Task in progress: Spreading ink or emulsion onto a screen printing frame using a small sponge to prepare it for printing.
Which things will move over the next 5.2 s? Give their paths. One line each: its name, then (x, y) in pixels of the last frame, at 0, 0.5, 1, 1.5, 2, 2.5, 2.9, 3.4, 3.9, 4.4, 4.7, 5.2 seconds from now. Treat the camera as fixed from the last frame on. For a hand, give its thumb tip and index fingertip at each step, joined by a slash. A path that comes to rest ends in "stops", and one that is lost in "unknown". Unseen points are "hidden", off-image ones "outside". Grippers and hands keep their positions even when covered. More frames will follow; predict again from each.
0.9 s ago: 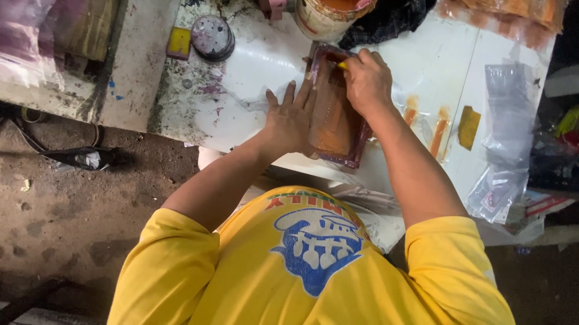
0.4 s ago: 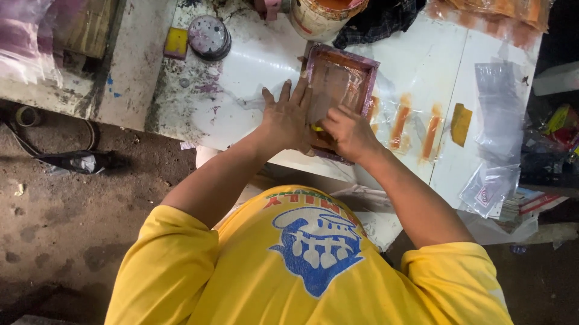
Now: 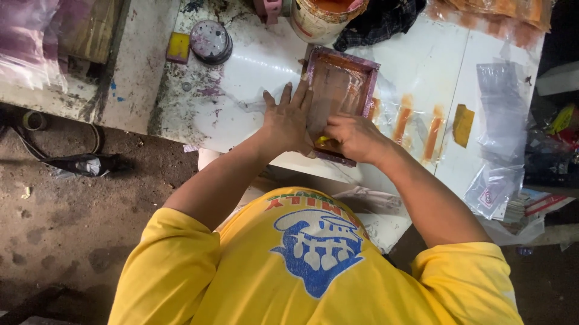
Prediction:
small yellow ink-stained sponge squeegee: (324, 140) (358, 79) (350, 70) (349, 72) (350, 71) (352, 76) (345, 89) (323, 135) (333, 88) (351, 71) (336, 108) (338, 70)
right hand: (324, 142)/(338, 141) (362, 79)/(361, 77) (358, 73)/(360, 78) (355, 75)/(357, 76) (359, 74)/(359, 77) (358, 79)/(358, 79) (345, 95)/(348, 97) (324, 139)/(327, 141) (335, 94)/(340, 92) (356, 73)/(360, 77) (340, 110)/(347, 114) (343, 75)/(347, 73)

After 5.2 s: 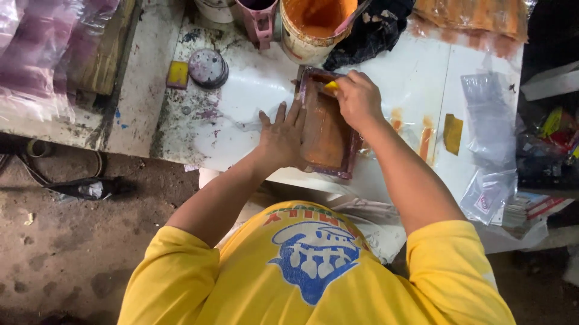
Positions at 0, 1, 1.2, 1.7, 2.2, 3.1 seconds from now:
small yellow ink-stained sponge squeegee: (330, 87) (343, 102) (334, 100) (338, 79) (320, 143) (340, 96)
right hand: (335, 91)/(339, 89) (348, 103)/(349, 102) (337, 106)/(339, 100) (344, 85)/(347, 81) (329, 147)/(333, 151) (345, 98)/(347, 97)

